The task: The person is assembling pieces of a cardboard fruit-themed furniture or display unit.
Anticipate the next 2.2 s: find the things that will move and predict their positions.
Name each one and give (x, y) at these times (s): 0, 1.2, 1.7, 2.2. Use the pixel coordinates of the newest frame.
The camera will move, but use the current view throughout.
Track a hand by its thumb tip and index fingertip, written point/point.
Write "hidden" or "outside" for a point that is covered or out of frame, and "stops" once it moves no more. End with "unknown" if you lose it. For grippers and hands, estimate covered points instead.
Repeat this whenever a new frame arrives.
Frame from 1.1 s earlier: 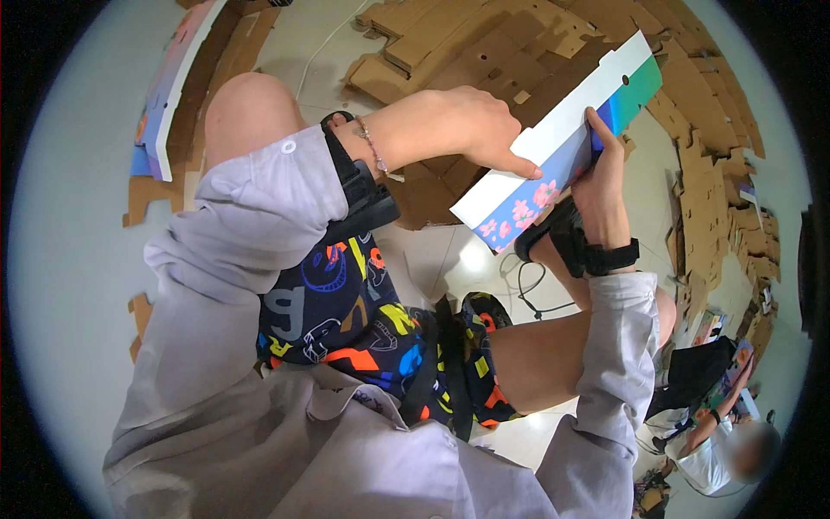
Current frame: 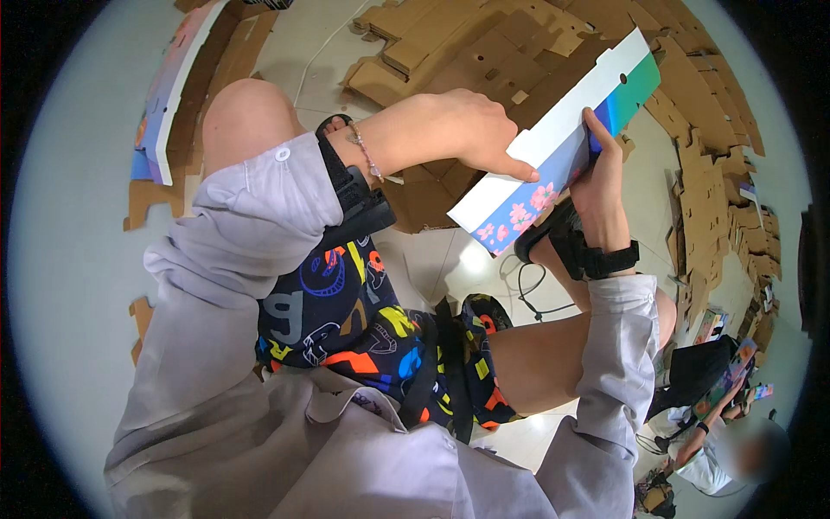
left hand: (532, 184)/(476, 154) (530, 180)/(476, 149) (522, 191)/(459, 157) (519, 217)/(457, 172)
right hand: (588, 110)/(574, 110) (584, 109)/(569, 110) (578, 111)/(569, 111) (578, 125)/(573, 123)

